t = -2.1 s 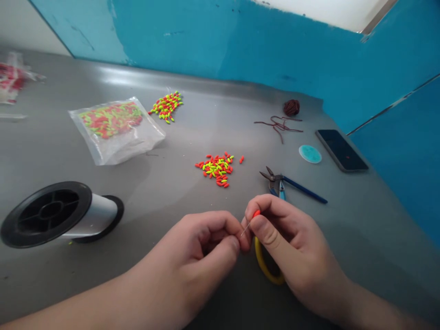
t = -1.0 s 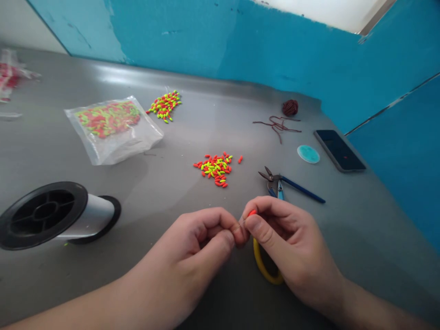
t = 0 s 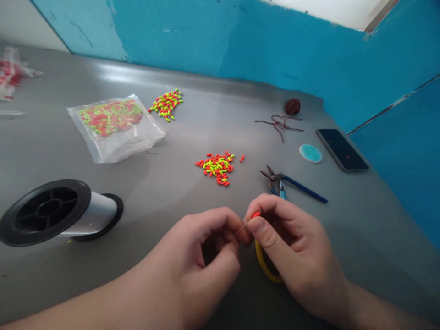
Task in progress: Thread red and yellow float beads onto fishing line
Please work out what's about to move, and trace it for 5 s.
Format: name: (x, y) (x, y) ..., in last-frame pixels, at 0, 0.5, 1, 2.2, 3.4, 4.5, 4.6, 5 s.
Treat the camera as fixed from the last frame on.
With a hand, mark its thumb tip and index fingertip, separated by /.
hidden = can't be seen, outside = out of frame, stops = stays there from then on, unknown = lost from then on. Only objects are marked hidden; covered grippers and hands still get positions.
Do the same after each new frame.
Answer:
red float bead: (256, 215) (248, 212) (238, 213) hidden hidden hidden hidden hidden
piece of clear fishing line: (243, 228) (239, 216) (233, 226) hidden hidden hidden hidden hidden
left hand: (245, 241)/(245, 256) (218, 223)/(237, 202) (224, 218)/(236, 217) (231, 219)/(240, 225) (232, 218)/(240, 225) (231, 218)/(240, 226) (231, 217)/(239, 225) (229, 219)/(236, 224)
right hand: (247, 214)/(249, 230) (248, 213)/(246, 220) (241, 216)/(237, 224) (242, 218)/(238, 225) (241, 217)/(237, 224) (241, 217)/(236, 225) (241, 218)/(237, 226) (239, 218)/(238, 231)

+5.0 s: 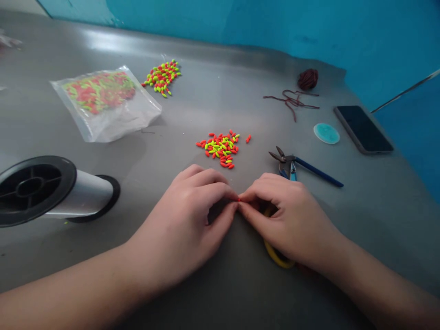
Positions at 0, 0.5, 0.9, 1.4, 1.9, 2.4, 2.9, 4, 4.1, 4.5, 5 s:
red float bead: hidden (239, 194) (240, 199) (247, 197) (258, 206) (253, 202) (255, 199) (249, 186) (249, 186) hidden hidden
piece of clear fishing line: hidden (235, 207) (237, 213) (241, 205) (243, 205) (246, 206) (250, 207) (247, 202) stops
left hand: (233, 202)/(241, 207) (228, 197)/(240, 200) (226, 195)/(238, 198) (229, 196)/(242, 199) (248, 219)/(253, 244) (240, 196)/(241, 236) (249, 212)/(246, 236) (215, 197)/(231, 177) (216, 196)/(231, 179) (219, 195)/(233, 183) (219, 196)/(233, 185)
right hand: (245, 201)/(243, 214) (243, 199)/(236, 204) (247, 197)/(245, 205) (256, 194)/(256, 203) (260, 197)/(266, 206) (255, 195)/(257, 205) (258, 186)/(260, 199) (255, 184)/(252, 190) stops

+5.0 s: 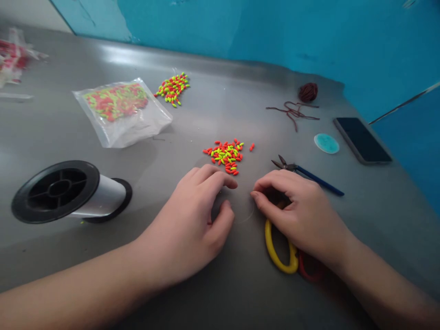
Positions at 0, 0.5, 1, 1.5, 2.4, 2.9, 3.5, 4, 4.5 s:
red float bead: hidden hidden (257, 197) (253, 212) (239, 192) (240, 190) (246, 199) (242, 202) (239, 205)
piece of clear fishing line: (252, 210) (250, 210) (254, 210) (259, 210) (251, 189) (246, 177) (253, 185) (252, 188) (248, 194)
blue-handled pliers: (293, 169) (293, 169) (293, 169) (293, 169) (295, 170) (294, 191) (274, 216) (273, 217) (267, 226)
left hand: (227, 201)/(239, 191) (227, 201)/(239, 192) (246, 215)/(255, 192) (250, 216)/(255, 224) (262, 186)/(253, 194) (250, 191)/(245, 212) (257, 199)/(248, 223) (258, 199)/(255, 228) (235, 207)/(235, 231)
right hand: (258, 192)/(255, 198) (257, 193)/(253, 199) (263, 196)/(264, 205) (263, 211)/(267, 212) (279, 188)/(301, 163) (292, 217)/(280, 205) (277, 240)/(280, 242) (273, 238)/(270, 244) (259, 255)/(255, 258)

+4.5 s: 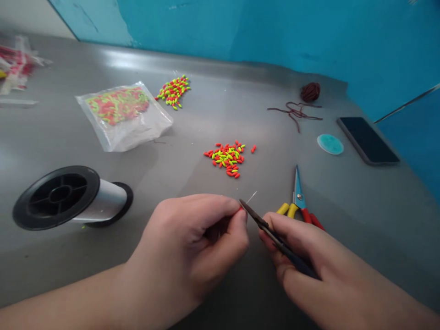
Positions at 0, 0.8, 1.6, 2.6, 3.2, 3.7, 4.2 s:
piece of clear fishing line: (250, 199) (254, 197) (256, 197) (256, 195) (256, 196) (260, 191) (265, 179)
blue-handled pliers: (270, 232) (276, 229) (278, 228) (278, 228) (278, 227) (282, 222) (301, 196)
left hand: (237, 213)/(237, 238) (237, 211)/(233, 243) (241, 215)/(229, 262) (236, 213)/(227, 247) (231, 214)/(223, 239) (253, 208)/(259, 238) (242, 214)/(243, 241)
right hand: (262, 262)/(258, 265) (264, 260)/(263, 263) (267, 259)/(268, 261) (270, 259)/(271, 260) (270, 258)/(277, 264) (273, 252)/(271, 252) (286, 225)/(298, 230)

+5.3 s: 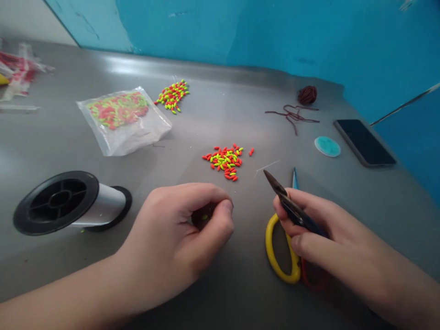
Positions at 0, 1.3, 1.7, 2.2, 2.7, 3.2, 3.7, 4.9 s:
red float bead: hidden hidden (237, 208) (234, 209) (232, 209) (231, 208) (232, 201) (229, 199)
yellow float bead: (204, 217) hidden hidden hidden (216, 219) (221, 215) hidden hidden
piece of clear fishing line: (261, 170) (249, 189) (251, 188) (250, 190) (251, 188) (254, 187) (256, 182) (258, 179)
blue-handled pliers: (288, 203) (266, 229) (267, 229) (268, 229) (272, 222) (274, 217) (277, 211) (279, 207)
left hand: (225, 202)/(230, 218) (232, 217)/(238, 230) (234, 216)/(242, 227) (229, 215)/(233, 230) (228, 212)/(228, 229) (227, 212)/(228, 229) (228, 210)/(230, 216) (224, 207)/(227, 212)
right hand: (279, 231)/(287, 238) (268, 263)/(263, 260) (262, 255)/(267, 263) (263, 248)/(280, 262) (269, 241)/(282, 257) (270, 233)/(280, 251) (270, 230)/(286, 245) (272, 231)/(284, 238)

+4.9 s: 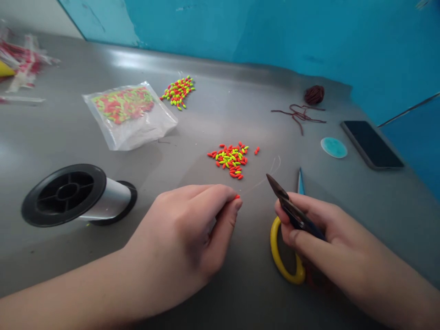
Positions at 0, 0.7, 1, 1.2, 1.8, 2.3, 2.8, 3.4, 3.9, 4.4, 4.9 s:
red float bead: (237, 197) (232, 201) (231, 198) (230, 202) (226, 209) (212, 199) (206, 214) (212, 220) (217, 224) hidden hidden
yellow float bead: hidden hidden (224, 202) (222, 204) (216, 205) (210, 206) (204, 221) (211, 217) (209, 224) hidden hidden
piece of clear fishing line: (267, 178) (266, 176) (268, 172) (267, 172) hidden hidden hidden hidden hidden hidden (266, 231)
blue-handled pliers: (289, 206) (284, 212) (285, 211) (285, 210) (277, 223) (315, 174) (297, 181) (308, 176) stops
left hand: (231, 204)/(235, 210) (238, 212)/(240, 202) (232, 208)/(243, 203) (238, 210)/(244, 203) (248, 207)/(253, 222) (231, 177)/(229, 197) (231, 198)/(215, 224) (244, 188)/(248, 214) (239, 175)/(252, 201) (274, 249)/(266, 256) (254, 194)/(267, 205)
right hand: (279, 231)/(292, 237) (280, 234)/(295, 248) (276, 232)/(286, 240) (277, 232)/(282, 237) (277, 251)/(274, 250) (304, 190)/(302, 171) (279, 190)/(279, 163) (284, 205)/(284, 219) (284, 218)/(293, 238) (270, 244)/(276, 266) (274, 232)/(274, 245)

